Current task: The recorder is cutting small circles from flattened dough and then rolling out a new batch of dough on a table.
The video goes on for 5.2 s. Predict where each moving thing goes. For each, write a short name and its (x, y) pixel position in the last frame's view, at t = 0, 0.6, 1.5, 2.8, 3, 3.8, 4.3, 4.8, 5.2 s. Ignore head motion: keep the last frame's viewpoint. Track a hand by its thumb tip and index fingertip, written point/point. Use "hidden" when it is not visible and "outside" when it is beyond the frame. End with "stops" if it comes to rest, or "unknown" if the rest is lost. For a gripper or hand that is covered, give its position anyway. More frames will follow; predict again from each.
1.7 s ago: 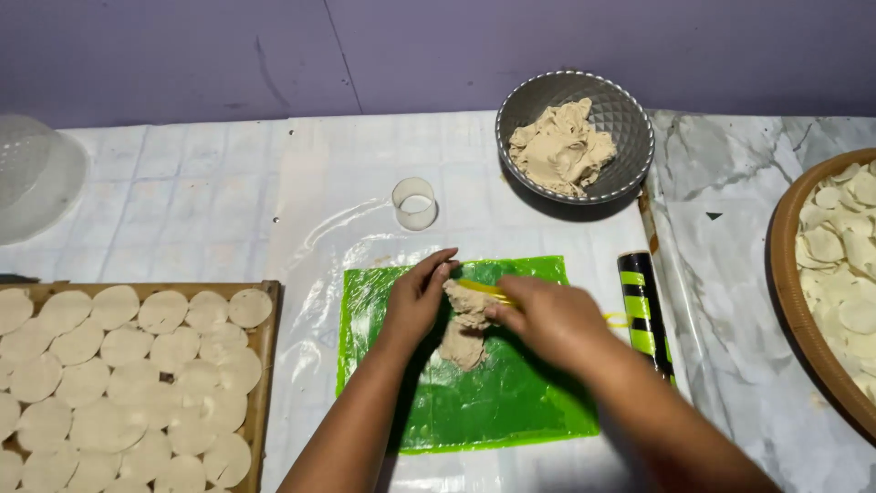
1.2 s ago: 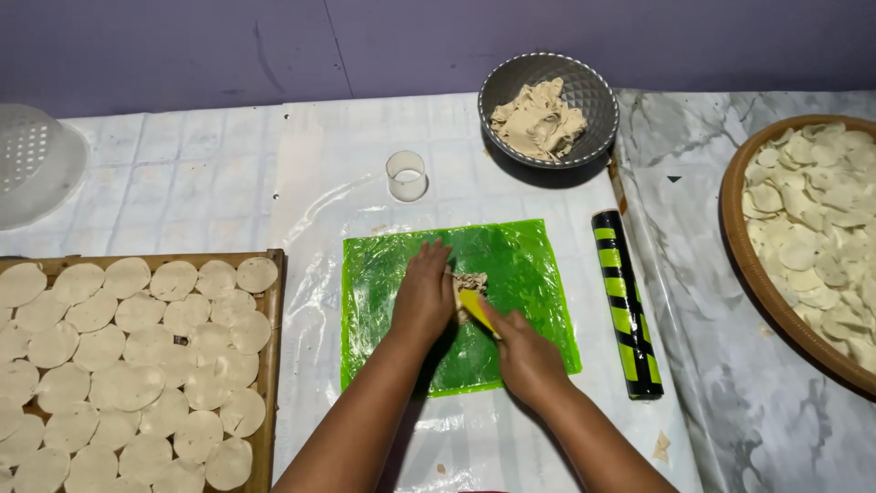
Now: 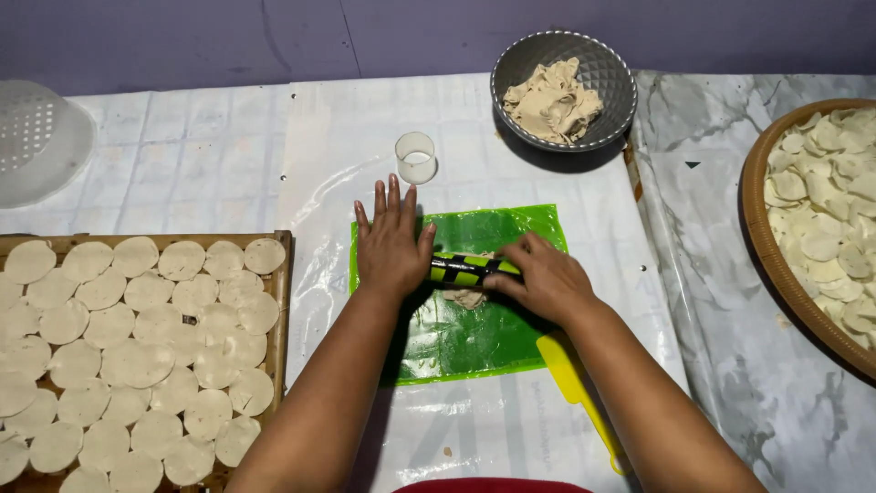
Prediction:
green and black striped rolling pin: (463, 270) (466, 294) (463, 282) (467, 297) (466, 291) (464, 292) (469, 331) (456, 243) (459, 245)
portion of beige dough: (465, 288) (460, 281) (462, 281) (462, 274) (460, 272) (459, 266) (464, 280) (462, 284) (464, 276)
left hand: (429, 222)/(408, 181) (416, 286)/(404, 255) (422, 260)/(406, 224) (422, 290)/(413, 263) (420, 259)/(409, 230) (418, 268)/(410, 235) (420, 352)/(417, 314) (408, 258)/(408, 226) (421, 198)/(395, 167)
right hand: (497, 283)/(505, 254) (489, 287)/(515, 244) (486, 261)/(498, 221) (493, 313)/(499, 267) (492, 266)/(495, 236) (490, 264)/(497, 232) (515, 357)/(515, 308) (506, 262)/(495, 223) (485, 186)/(487, 164)

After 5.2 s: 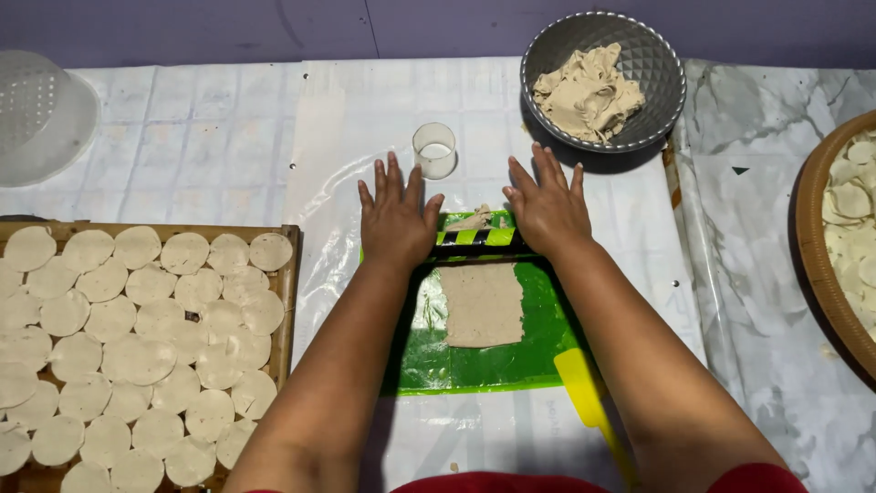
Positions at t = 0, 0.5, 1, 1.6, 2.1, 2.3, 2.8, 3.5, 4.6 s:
green and black striped rolling pin: (476, 242) (473, 277) (485, 291) (485, 335) (484, 395) (485, 414) (476, 312) (475, 259) (467, 210)
portion of beige dough: (482, 285) (476, 288) (484, 284) (479, 291) (479, 312) (480, 326) (478, 314) (481, 298) (476, 283)
left hand: (438, 200)/(411, 164) (427, 259)/(419, 228) (435, 229)/(405, 189) (435, 309)/(429, 274) (430, 407)/(430, 363) (413, 423)/(427, 386) (429, 301)/(409, 261) (422, 225)/(405, 188) (414, 177)/(397, 145)
right hand: (509, 188)/(512, 162) (508, 251)/(517, 221) (520, 222)/(537, 185) (522, 300)/(522, 264) (525, 412)/(533, 362) (543, 429)/(539, 383) (513, 301)/(538, 262) (503, 220)/(518, 183) (498, 172)/(506, 144)

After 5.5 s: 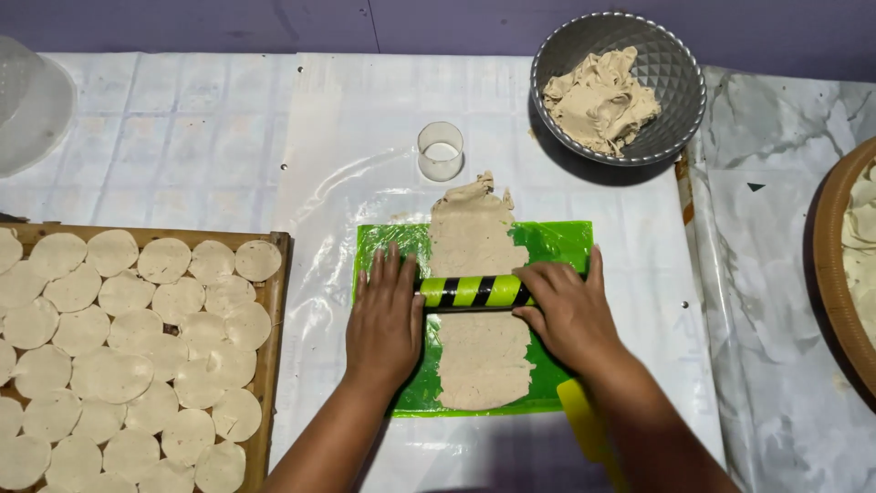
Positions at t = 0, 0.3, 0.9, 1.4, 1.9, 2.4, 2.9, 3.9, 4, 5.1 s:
green and black striped rolling pin: (472, 292) (473, 269) (467, 269) (480, 308) (468, 349) (478, 397) (496, 385) (479, 440) (489, 417) (501, 366)
yellow spatula: (591, 438) (591, 438) (591, 438) (591, 438) (591, 438) (591, 438) (591, 438) (655, 444) (652, 431) (558, 216)
portion of beige dough: (480, 294) (481, 295) (478, 302) (484, 313) (480, 308) (483, 327) (483, 327) (483, 327) (483, 327) (479, 307)
left hand: (420, 293)/(408, 250) (422, 243)/(411, 211) (415, 252)/(401, 213) (435, 243)/(410, 204) (427, 339)/(416, 298) (419, 420)/(415, 375) (445, 341)/(426, 301) (426, 485)/(421, 444) (437, 457)/(433, 417) (439, 226)/(434, 197)
right hand: (516, 313)/(522, 268) (514, 248)/(527, 209) (501, 257)/(519, 212) (526, 249)/(539, 215) (503, 338)/(522, 292) (553, 471)/(579, 423) (592, 386)/(600, 356) (654, 482)/(672, 433) (663, 475)/(672, 426) (543, 227)/(541, 231)

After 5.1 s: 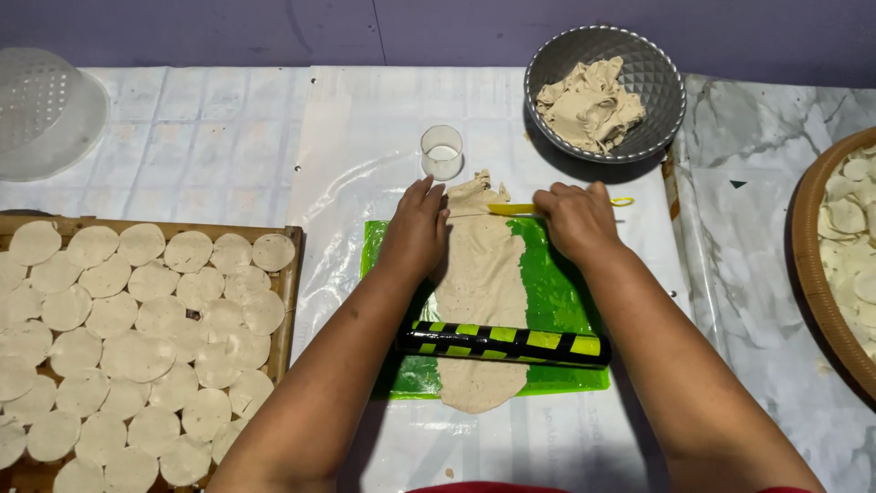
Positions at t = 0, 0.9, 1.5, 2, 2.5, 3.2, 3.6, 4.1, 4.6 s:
green and black striped rolling pin: (502, 344) (500, 324) (521, 320) (457, 353) (453, 280) (457, 339) (457, 334) (456, 397) (455, 326)
yellow spatula: (554, 207) (652, 285) stops
portion of beige dough: (482, 292) (479, 318) (479, 318) (474, 316) (468, 314) (464, 308) (470, 317) (466, 320) (465, 328)
small scrap of beige dough: (474, 193) (373, 270) (425, 336) hidden hidden hidden hidden hidden hidden
left hand: (445, 213)/(440, 187) (371, 286)/(351, 263) (408, 338)/(396, 326) (398, 335)/(393, 304) (399, 219)/(381, 188) (398, 333)/(383, 292) (401, 298)/(385, 254) (387, 425)/(386, 381) (388, 345)/(389, 310)
right hand: (540, 215)/(538, 218) (528, 370)/(532, 321) (535, 376)/(549, 323) (449, 372)/(467, 318) (457, 219)/(474, 183) (466, 340)/(488, 291) (481, 288)/(492, 248) (491, 427)/(494, 381) (493, 361)/(497, 319)

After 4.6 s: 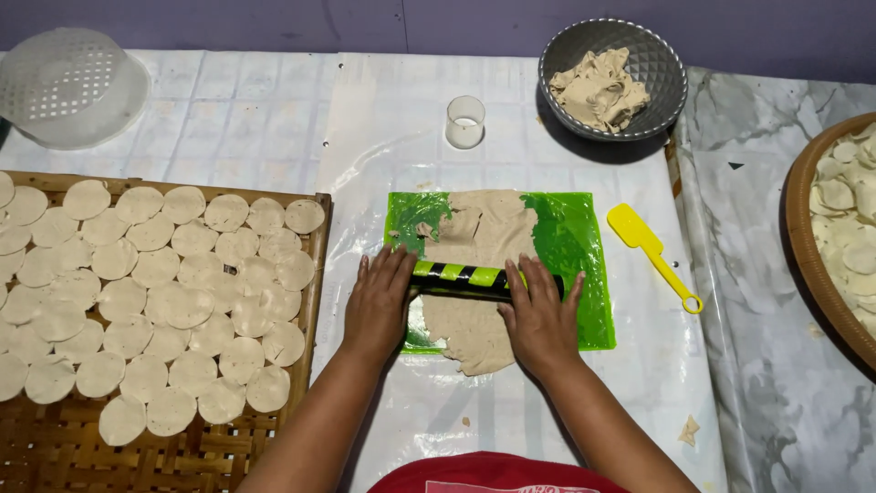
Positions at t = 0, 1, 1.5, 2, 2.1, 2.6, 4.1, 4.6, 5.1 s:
green and black striped rolling pin: (469, 279) (464, 215) (464, 216) (473, 195) (470, 189) (487, 232) (478, 232) (485, 201) (478, 282)
portion of beige dough: (479, 279) (476, 269) (475, 264) (478, 260) (478, 260) (481, 267) (480, 251) (479, 257) (481, 261)
left hand: (410, 288)/(411, 256) (417, 176)/(403, 144) (419, 186)/(405, 156) (407, 135)/(392, 125) (393, 132)/(385, 132) (448, 230)/(439, 199) (439, 228)/(430, 196) (441, 160)/(427, 127) (434, 293)/(426, 259)
right hand: (506, 306)/(510, 266) (490, 177)/(501, 144) (487, 190)/(501, 156) (493, 215)/(495, 178) (495, 208)/(494, 177) (511, 245)/(522, 203) (501, 256)/(509, 216) (501, 165)/(514, 131) (517, 302)/(508, 263)

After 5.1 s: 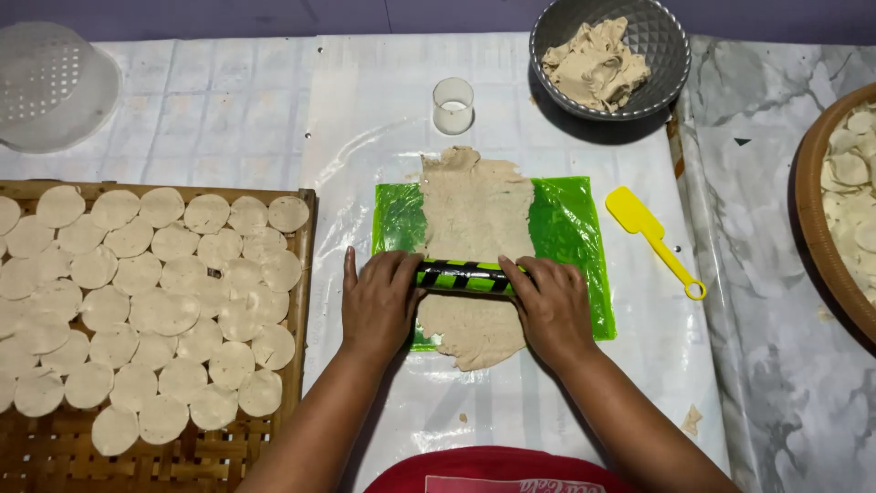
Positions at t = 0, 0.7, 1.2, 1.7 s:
green and black striped rolling pin: (472, 278) (481, 296) (489, 213) (486, 288)
left hand: (425, 291)/(417, 254) (386, 285)/(388, 272) (382, 264)/(382, 232) (381, 267)/(375, 233)
right hand: (513, 297)/(503, 257) (498, 308)/(504, 279) (471, 245)/(492, 195) (483, 307)/(479, 263)

